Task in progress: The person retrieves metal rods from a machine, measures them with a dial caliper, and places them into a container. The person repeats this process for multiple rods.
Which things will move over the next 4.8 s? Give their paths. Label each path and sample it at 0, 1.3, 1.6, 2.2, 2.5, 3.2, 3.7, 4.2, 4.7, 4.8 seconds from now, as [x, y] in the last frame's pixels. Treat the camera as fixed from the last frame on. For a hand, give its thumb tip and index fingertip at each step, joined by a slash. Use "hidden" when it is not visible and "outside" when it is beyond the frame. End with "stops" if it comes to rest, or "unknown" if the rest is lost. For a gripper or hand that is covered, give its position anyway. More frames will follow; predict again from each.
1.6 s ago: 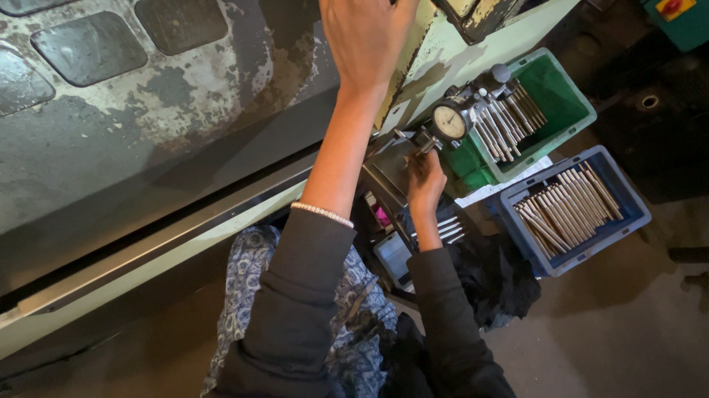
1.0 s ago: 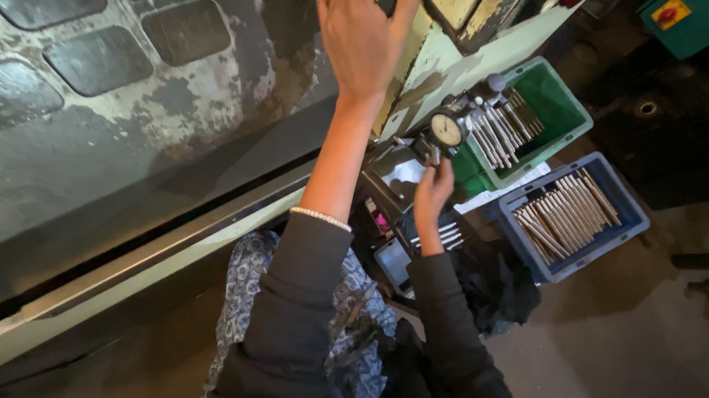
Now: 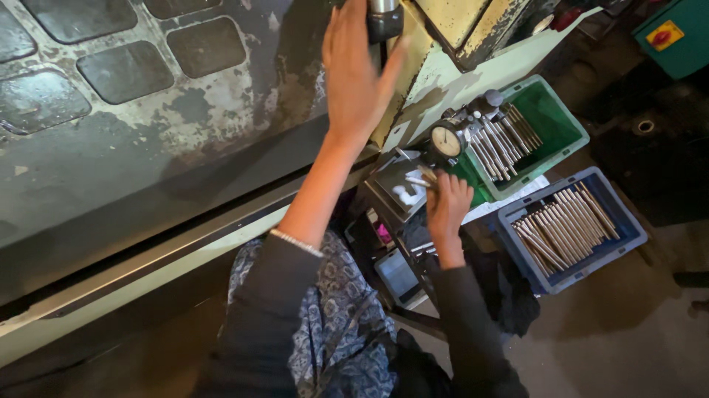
steel rod: hidden [414, 185] [386, 193] [375, 204] [359, 216] [377, 191] [341, 211] [338, 212] [333, 219] [331, 216]
flat metal snap gauge: [424, 177] [368, 200] [363, 204] [356, 208] [347, 185] [350, 188] [346, 185] stops
left hand: [400, 41]/outside [362, 182]/[370, 201] [359, 184]/[366, 204] [354, 183]/[366, 198] [331, 169]/[344, 181] stops
right hand: [427, 190]/[436, 174] [414, 194]/[402, 194] [391, 205]/[390, 197] [368, 215]/[373, 211] [349, 228]/[358, 219] [367, 208]/[365, 204] [359, 222]/[366, 204] [358, 224]/[361, 207] [350, 230]/[353, 211] [348, 228]/[352, 212]

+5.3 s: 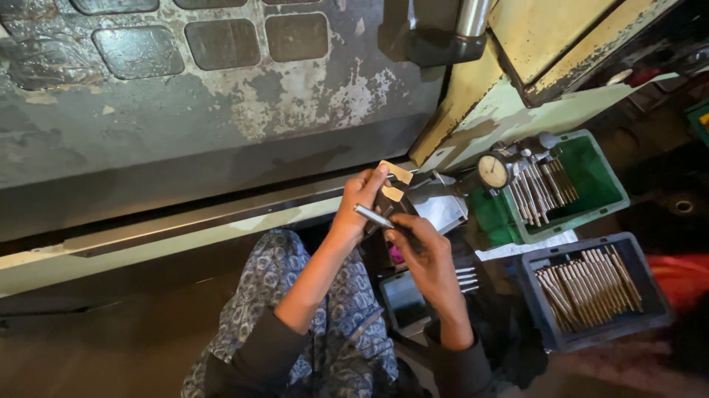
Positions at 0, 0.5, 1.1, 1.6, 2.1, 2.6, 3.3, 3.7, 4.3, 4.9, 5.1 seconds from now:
steel rod: [379, 219] [380, 227] [381, 212] [382, 178] [384, 183] [414, 192] [484, 234] [476, 195] [487, 196] [516, 182] hidden
flat metal snap gauge: [392, 189] [394, 190] [347, 185] [340, 186] [349, 191] [378, 198] [455, 235] [464, 198] [461, 188] stops
small metal pin gauge: hidden hidden hidden hidden hidden [357, 185] [430, 214] [427, 204] [425, 207] [434, 238] hidden
left hand: [383, 166]/[387, 186] [385, 169]/[388, 187] [337, 166]/[350, 181] [342, 178]/[354, 188] [335, 174]/[350, 192] [346, 166]/[362, 184] [436, 212]/[433, 218] [440, 206]/[434, 199] [433, 211]/[428, 208] [444, 243]/[439, 237] [429, 270]/[424, 259]
right hand: [393, 235]/[395, 220] [375, 239]/[389, 232] [366, 213]/[367, 217] [366, 179]/[370, 174] [369, 193]/[364, 194] [398, 198]/[393, 205] [470, 236]/[462, 239] [469, 197]/[470, 201] [486, 196]/[493, 192] [512, 186]/[516, 178] [485, 224]/[487, 226]

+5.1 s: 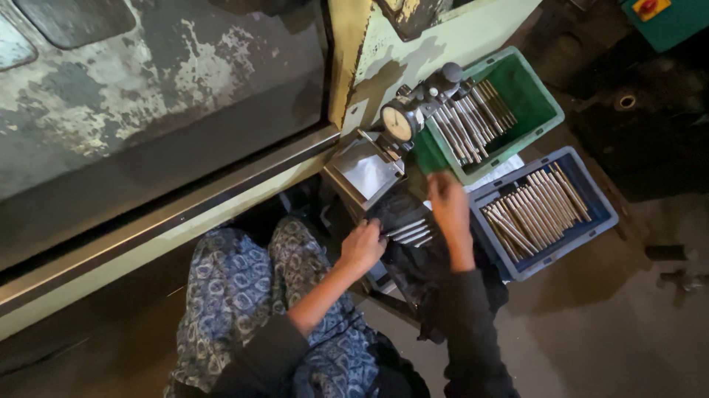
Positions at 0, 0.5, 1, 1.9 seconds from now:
steel rod: [404, 228] [398, 229] [400, 226] [323, 230]
left hand: [385, 240]/[378, 229] [380, 241]/[378, 231] [380, 234]/[377, 228] [248, 172]/[269, 176]
right hand: [432, 180]/[435, 180] [415, 214]/[434, 211] [424, 207]/[432, 209] [327, 207]/[305, 183]

